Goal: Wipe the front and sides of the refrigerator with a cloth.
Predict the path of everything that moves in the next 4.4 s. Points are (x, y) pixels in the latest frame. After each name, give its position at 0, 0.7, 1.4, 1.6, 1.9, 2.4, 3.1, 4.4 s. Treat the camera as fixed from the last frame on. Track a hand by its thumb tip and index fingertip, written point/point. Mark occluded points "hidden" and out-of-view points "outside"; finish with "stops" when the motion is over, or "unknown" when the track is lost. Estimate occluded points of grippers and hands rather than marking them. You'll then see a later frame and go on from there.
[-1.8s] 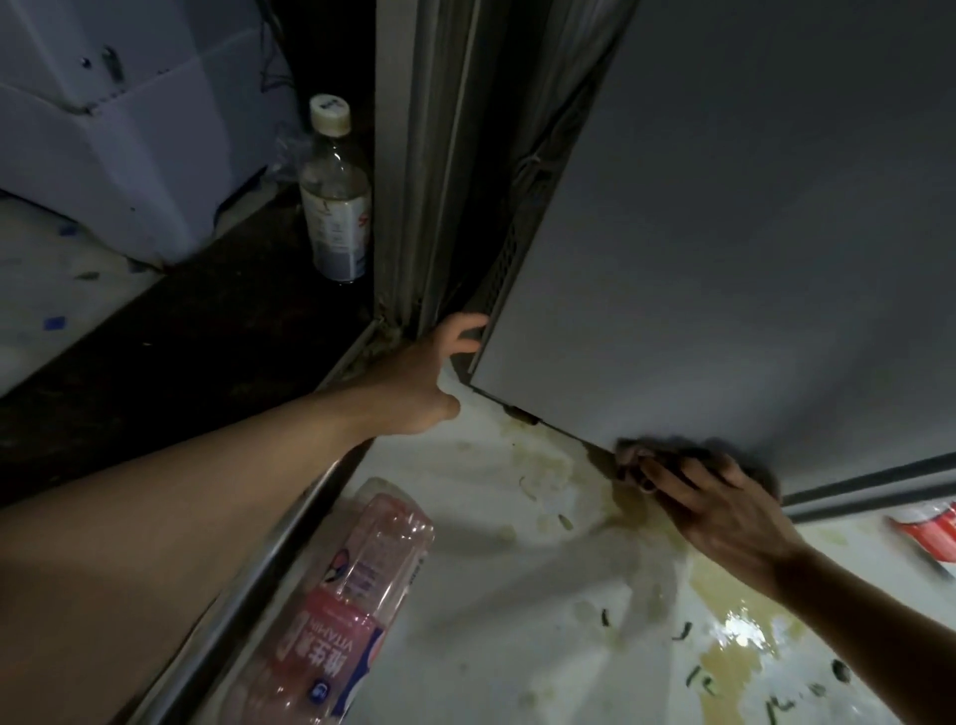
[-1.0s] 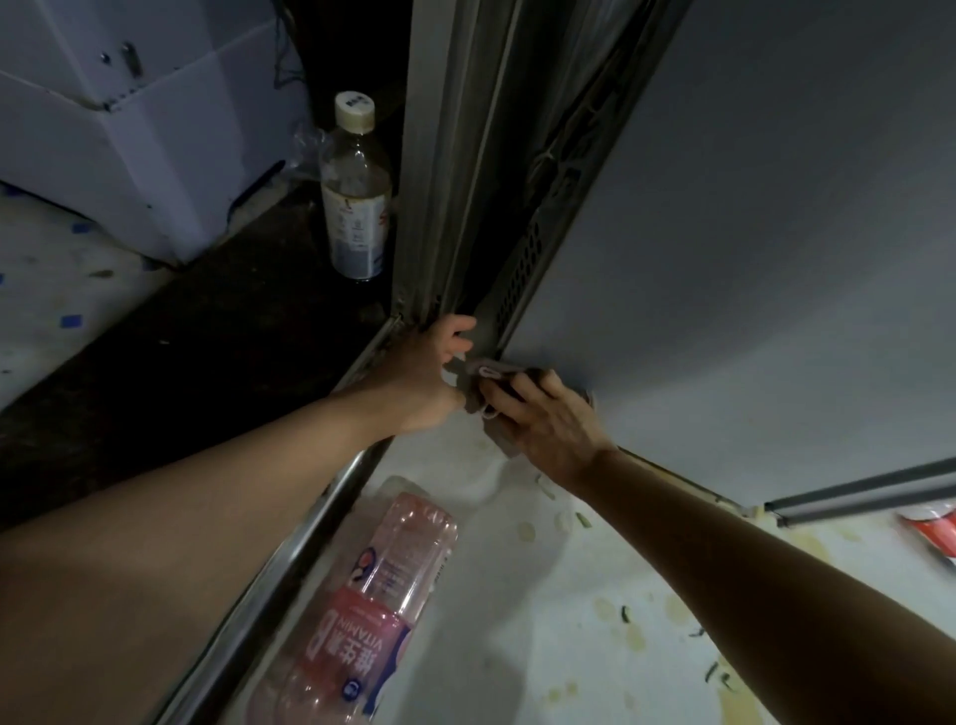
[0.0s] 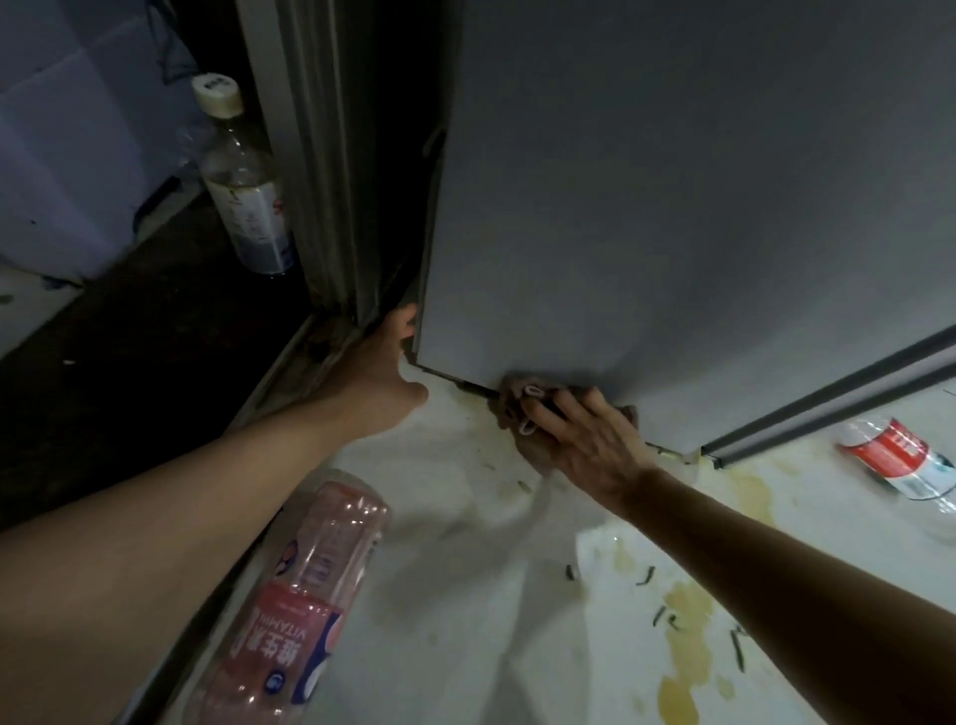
brown cleaning cloth: (533, 410) (677, 458) (723, 459) (686, 460) (671, 459) (815, 378) outside hidden
left hand: (422, 390)/(419, 299) (620, 408)/(687, 389) (699, 420)/(768, 402) (765, 399)/(788, 379) (742, 391)/(783, 374) (917, 301)/outside outside unknown
right hand: (579, 453)/(531, 436) (725, 497)/(682, 458) (747, 480)/(754, 461) (710, 463)/(745, 444) (701, 457)/(744, 451) (859, 383)/(920, 369) outside unknown

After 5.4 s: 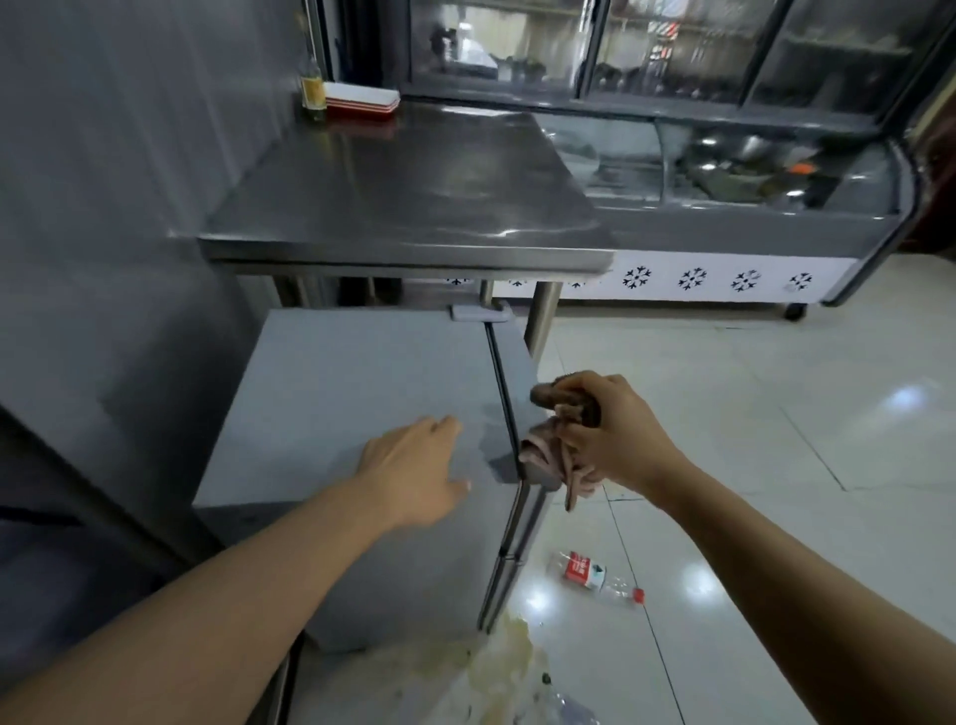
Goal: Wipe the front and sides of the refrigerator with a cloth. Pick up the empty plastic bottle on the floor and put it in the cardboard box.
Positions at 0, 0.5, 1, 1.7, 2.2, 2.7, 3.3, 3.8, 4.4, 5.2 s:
brown cleaning cloth: (553, 445) (543, 297) (541, 190) (511, 201) (508, 209) (508, 209) hidden hidden hidden hidden
pink plastic vitamin drink bottle: outside outside outside outside outside outside outside outside outside (528, 710)
wide clear bottle with white and blue label: (565, 710) (565, 710) (565, 710) (565, 710) (565, 710) (565, 710) (565, 710) (565, 710) (565, 710) (605, 715)
left hand: (471, 474)/(457, 428) (436, 256)/(435, 214) (486, 197)/(472, 168) (432, 218)/(424, 199) (291, 392)/(291, 332) outside outside outside outside outside/(515, 706)
right hand: (557, 422)/(546, 390) (546, 248)/(554, 210) (554, 150)/(550, 124) (497, 234)/(490, 186) (457, 383)/(432, 293) outside/(341, 674) outside outside outside outside/(627, 708)

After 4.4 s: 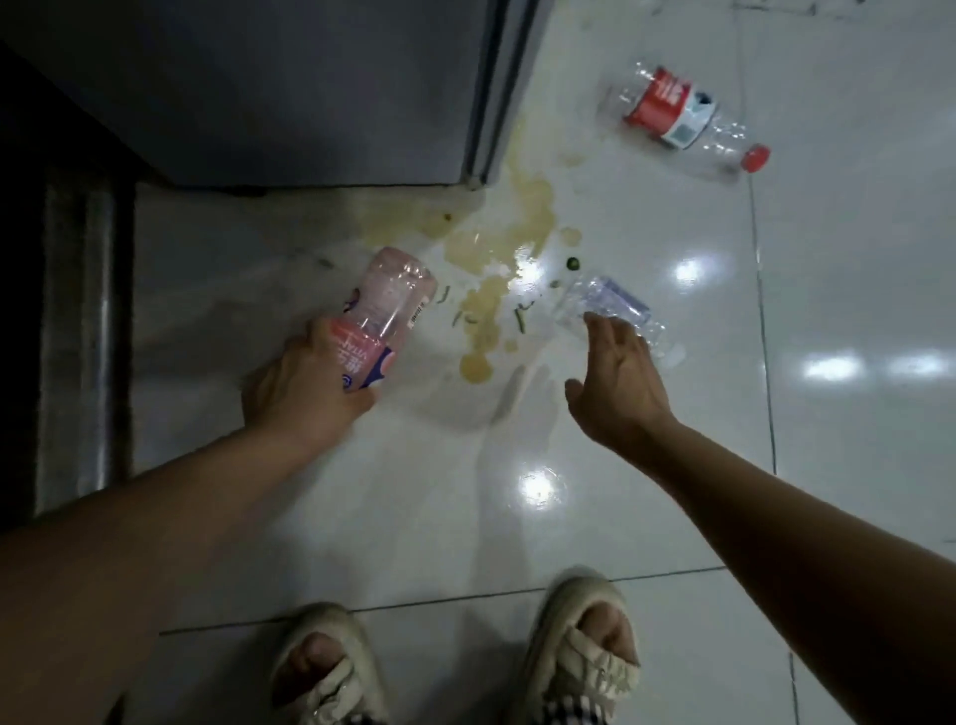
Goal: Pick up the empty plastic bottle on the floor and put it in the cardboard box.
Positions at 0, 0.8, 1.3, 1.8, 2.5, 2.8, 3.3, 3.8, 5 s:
pink plastic vitamin drink bottle: (373, 329) (588, 265) hidden hidden hidden outside outside outside outside
wide clear bottle with white and blue label: (621, 312) (700, 288) outside hidden outside outside outside outside outside
left hand: (384, 387)/(331, 332) (585, 321)/(537, 253) unknown
right hand: (574, 380)/(588, 313) (703, 333)/(741, 281) outside unknown

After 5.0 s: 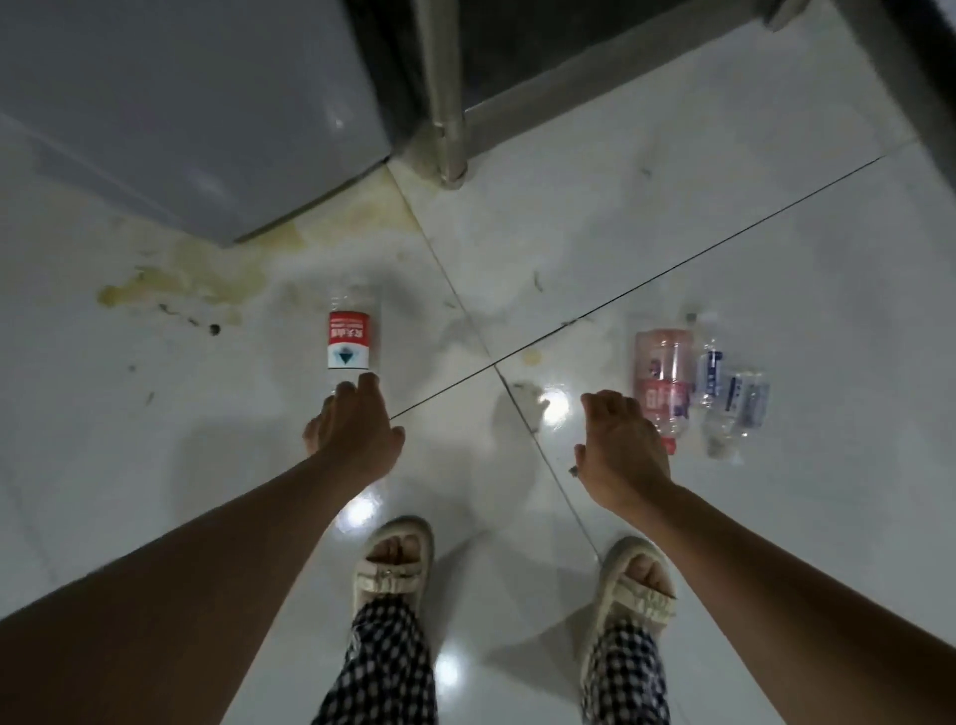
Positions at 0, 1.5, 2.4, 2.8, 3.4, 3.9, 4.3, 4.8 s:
pink plastic vitamin drink bottle: (665, 386) (664, 385) (794, 395) outside hidden hidden hidden hidden
clear water bottle with red label and cap: (350, 335) (593, 353) (688, 331) outside hidden hidden hidden hidden
left hand: (401, 424)/(371, 383) (568, 405)/(550, 355) (639, 401)/(622, 326) outside unknown
right hand: (581, 439)/(585, 392) (652, 439)/(706, 424) (768, 463)/(836, 445) unknown

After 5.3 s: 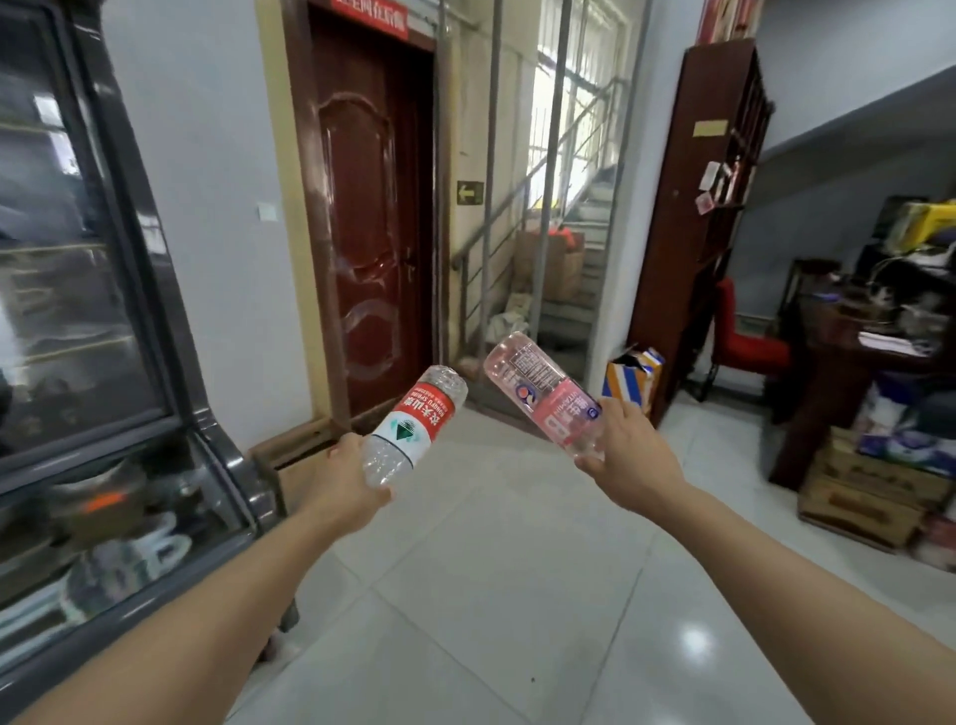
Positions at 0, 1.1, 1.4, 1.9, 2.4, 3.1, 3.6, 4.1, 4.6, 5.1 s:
pink plastic vitamin drink bottle: (548, 396) (500, 288) (487, 275) (454, 264) (401, 268) (332, 283) (314, 324) (311, 378) (310, 442) (315, 461)
clear water bottle with red label and cap: (412, 423) (445, 302) (440, 288) (414, 282) (364, 293) (305, 324) (307, 366) (315, 408) (309, 463) (310, 485)
left hand: (395, 488)/(367, 445) (446, 322)/(431, 308) (442, 304)/(428, 292) (426, 292)/(412, 283) (384, 295)/(367, 289) (339, 310)/(323, 312) (334, 342)/(324, 349) (332, 384)/(328, 395) (323, 439)/(322, 450) (324, 460)/(324, 472)
right hand: (572, 452)/(594, 405) (513, 306)/(519, 288) (499, 290)/(504, 276) (466, 277)/(466, 264) (414, 280)/(409, 268) (344, 293)/(333, 287) (327, 327)/(316, 326) (326, 374)/(318, 375) (324, 436)/(315, 437) (331, 453)/(318, 456)

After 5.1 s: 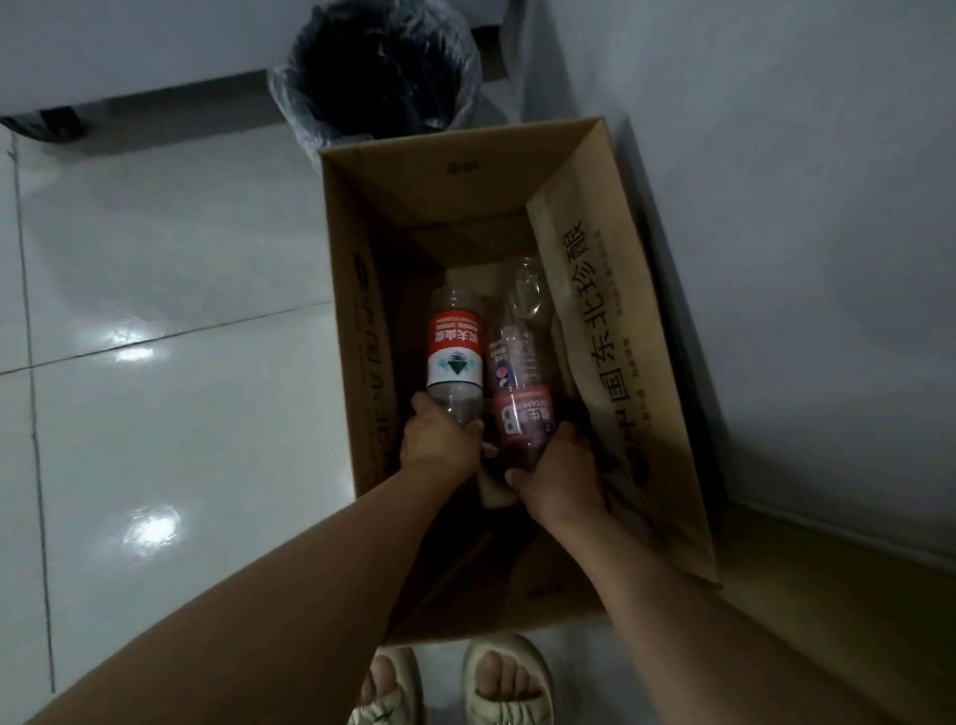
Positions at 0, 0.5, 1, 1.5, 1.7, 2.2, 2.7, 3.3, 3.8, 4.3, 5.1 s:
pink plastic vitamin drink bottle: (521, 395) (479, 517) (479, 517) hidden hidden hidden hidden hidden hidden hidden hidden
clear water bottle with red label and cap: (456, 354) (446, 337) (446, 337) (446, 337) (446, 337) hidden hidden hidden hidden hidden hidden
left hand: (475, 418)/(425, 398) (432, 354)/(390, 270) unknown
right hand: (505, 465)/(551, 420) (530, 516)/(548, 386) unknown

